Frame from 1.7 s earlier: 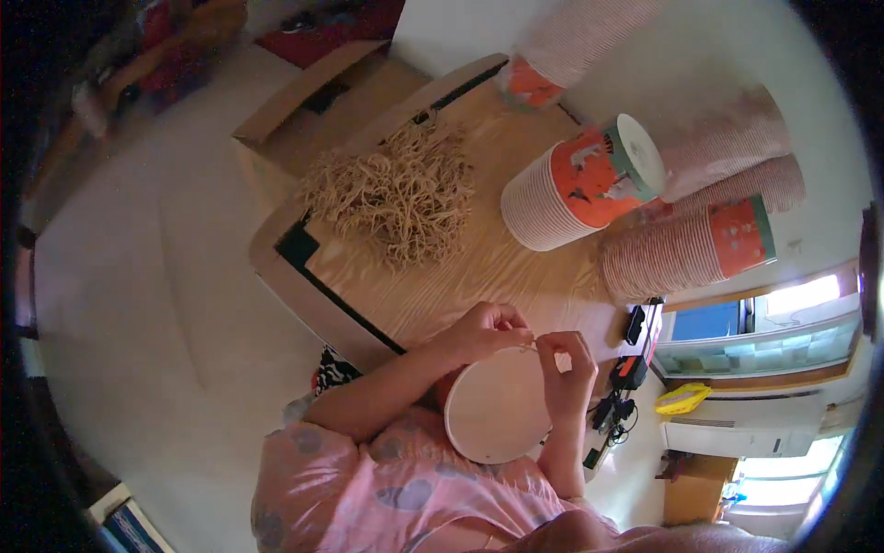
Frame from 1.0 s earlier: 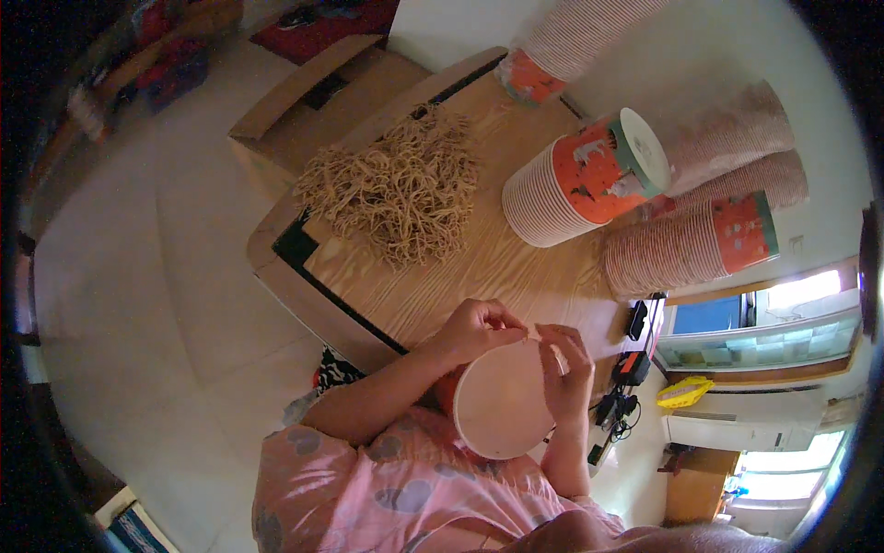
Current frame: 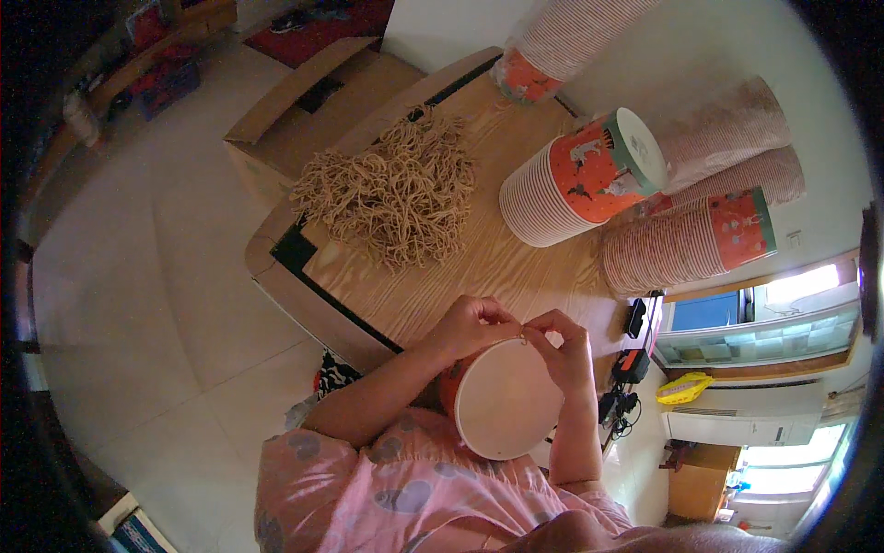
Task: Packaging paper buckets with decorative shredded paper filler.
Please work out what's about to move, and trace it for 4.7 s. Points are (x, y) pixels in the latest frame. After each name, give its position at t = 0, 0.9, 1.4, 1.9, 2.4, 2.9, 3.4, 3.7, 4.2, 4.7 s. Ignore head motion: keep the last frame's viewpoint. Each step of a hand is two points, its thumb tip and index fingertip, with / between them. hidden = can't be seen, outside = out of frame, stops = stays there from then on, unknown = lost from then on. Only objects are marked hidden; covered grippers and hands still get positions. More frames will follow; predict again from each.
tan twine string: (524, 335) (511, 332) (505, 335) (512, 343) (488, 339) stops
left hand: (516, 331)/(515, 328) (501, 319)/(500, 318) (499, 327)/(504, 319) (503, 344)/(503, 340) (485, 344)/(487, 333) (479, 343)/(478, 335) (476, 342)/(478, 334) (476, 341)/(477, 332) (483, 345)/(482, 332) (480, 344)/(475, 335)
right hand: (525, 333)/(529, 329) (522, 336)/(521, 330) (517, 344)/(516, 336) (520, 345)/(521, 339) (497, 343)/(499, 340) stops

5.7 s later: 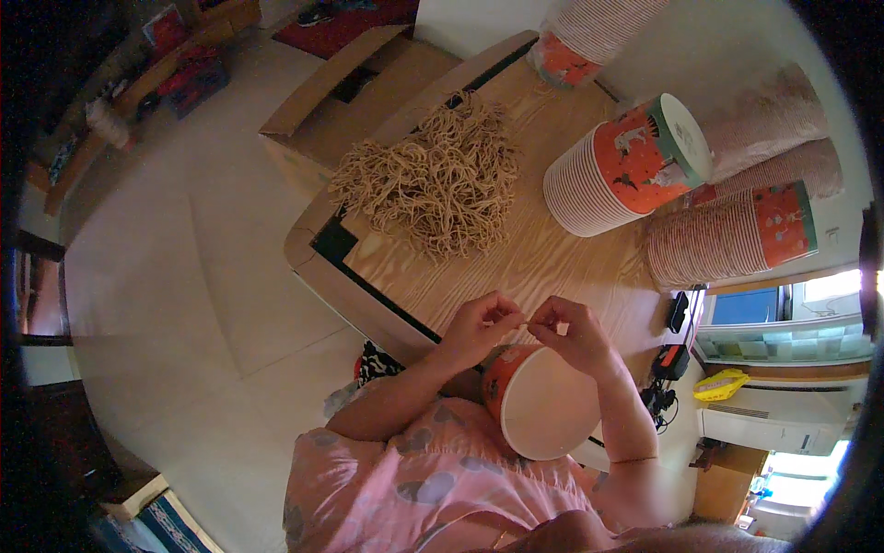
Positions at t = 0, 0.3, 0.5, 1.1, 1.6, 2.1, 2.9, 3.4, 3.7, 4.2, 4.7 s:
tan twine string: (525, 324) (522, 322) (522, 320) (543, 314) (556, 318) (553, 318) (547, 324) (539, 329) (544, 327) (550, 336) (548, 339)
left hand: (518, 320)/(516, 317) (511, 320)/(507, 312) (511, 316)/(506, 306) (537, 295)/(532, 290) (540, 309)/(536, 303) (540, 309)/(538, 304) (538, 307)/(537, 302) (518, 285)/(515, 280) (539, 312)/(545, 294) (545, 336)/(538, 330) (546, 335)/(539, 329)
right hand: (533, 329)/(537, 328) (534, 329)/(539, 327) (536, 329)/(541, 328) (545, 293)/(535, 303) (562, 312)/(555, 323) (562, 310)/(552, 320) (555, 322)/(552, 333) (560, 334)/(560, 344) (559, 336)/(562, 344) (561, 337)/(559, 337) (561, 343)/(559, 344)

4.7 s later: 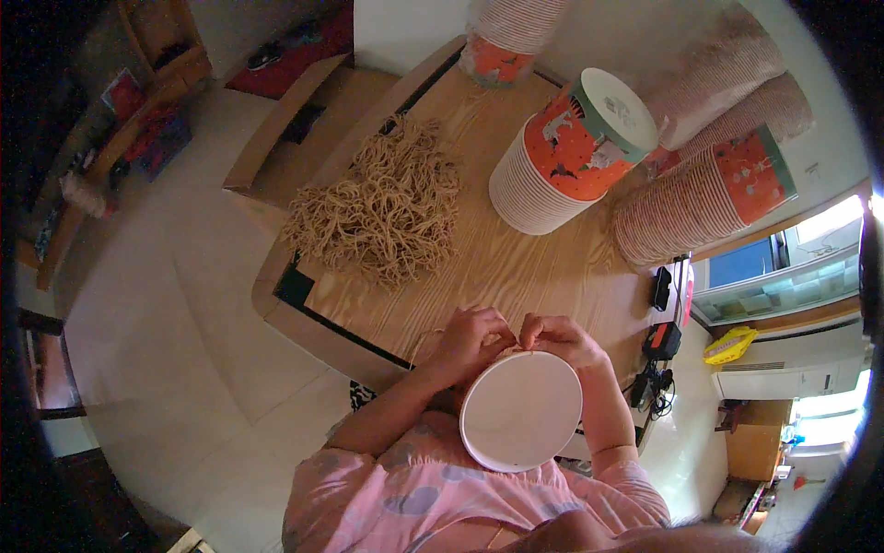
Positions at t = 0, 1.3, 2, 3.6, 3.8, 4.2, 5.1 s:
orange paper bucket with white interior: (521, 411) (531, 390) (485, 368) (485, 361) (484, 360) (476, 358) (472, 355)
tan twine string: (515, 347) (514, 299) (521, 345) (535, 364) (543, 368) (541, 359) (540, 354)
left hand: (513, 343)/(505, 338) (482, 275)/(484, 255) (515, 351)/(519, 331) (531, 367)/(532, 360) (537, 369)/(540, 362) (528, 363)/(524, 359) (532, 356)/(529, 356)
right hand: (527, 349)/(526, 350) (589, 352)/(586, 343) (531, 400)/(531, 398) (544, 367)/(551, 366) (545, 364)/(551, 367) (561, 347)/(549, 351) (539, 357)/(538, 348)

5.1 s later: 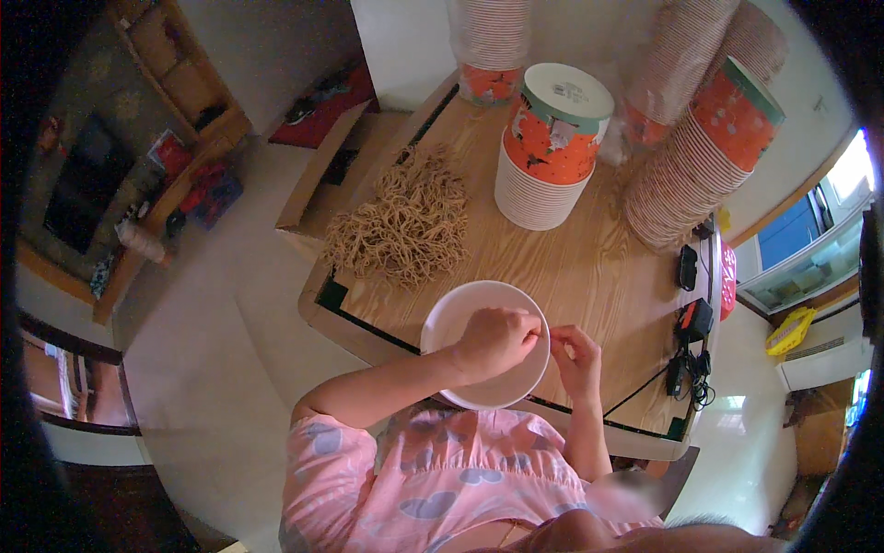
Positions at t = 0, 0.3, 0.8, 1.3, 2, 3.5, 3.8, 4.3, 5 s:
orange paper bucket with white interior: (485, 343) (486, 344) (546, 383) (549, 381) (549, 379) (535, 378) (534, 378) (535, 378) (542, 379)
tan twine string: (547, 336) (551, 328) (546, 317) (543, 322) (538, 315) (530, 315) stops
left hand: (534, 336)/(533, 336) (535, 325)/(537, 311) (530, 325)/(523, 317) (539, 316)/(541, 315) (535, 316)/(534, 319) (524, 309)/(533, 315) (523, 309)/(532, 316) (522, 315)/(528, 316) (519, 317)/(523, 314)
right hand: (550, 341)/(549, 333) (553, 335)/(554, 331) (556, 304)/(556, 299) (548, 283)/(553, 291) (544, 311)/(545, 309) (535, 316)/(536, 310) (536, 318)/(535, 310) (540, 316)/(530, 307) (532, 316)/(530, 312)

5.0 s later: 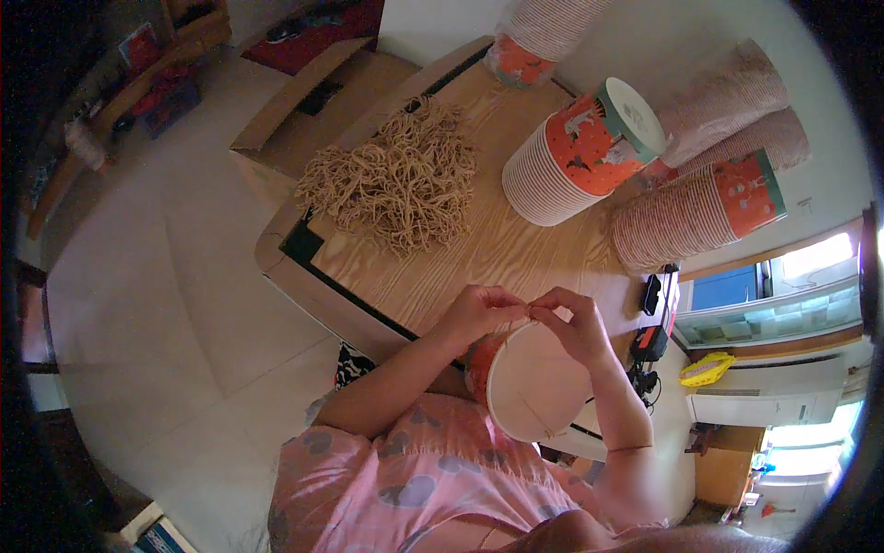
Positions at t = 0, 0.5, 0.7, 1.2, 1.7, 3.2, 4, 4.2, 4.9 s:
tan twine string: (528, 312) (528, 313) (530, 315) (521, 315) (522, 312) (512, 320) stops
left hand: (522, 313)/(521, 309) (524, 317)/(524, 313) (521, 316)/(521, 311) (508, 311)/(503, 302) (522, 322)/(524, 310) (512, 319)/(510, 311) (513, 322)/(509, 308) (505, 322)/(501, 315) (499, 314)/(499, 311)

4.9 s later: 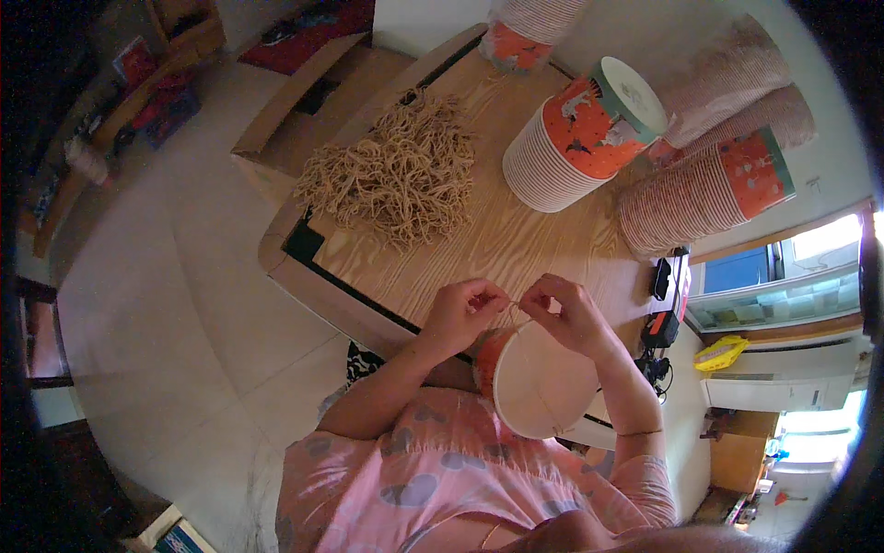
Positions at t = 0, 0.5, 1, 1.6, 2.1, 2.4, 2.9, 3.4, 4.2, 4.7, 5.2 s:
orange paper bucket with white interior: (541, 377) (544, 377) (544, 376) (538, 375) (526, 379) (517, 392) (521, 386) (518, 396) (521, 395) (526, 350) (519, 382)
tan twine string: (515, 314) (524, 319) (523, 317) (517, 301) (514, 324) (499, 349) (496, 343) (502, 342) (506, 346) (472, 308) hidden
left hand: (503, 304)/(503, 301) (517, 306)/(509, 305) (516, 302)/(511, 298) (494, 293)/(490, 291) (523, 315)/(519, 312) (528, 312)/(520, 312) (522, 305)/(519, 301) (515, 309)/(508, 306) (519, 302)/(515, 299) (457, 300)/(467, 294) (500, 345)/(505, 327)
right hand: (527, 306)/(529, 303) (530, 302)/(533, 301) (527, 300)/(528, 296) (540, 305)/(542, 302) (544, 313)/(540, 319) (540, 320)/(536, 329) (534, 311)/(528, 318) (532, 334)/(528, 337) (533, 329)/(531, 333) (579, 323)/(575, 328) (544, 344)/(535, 335)

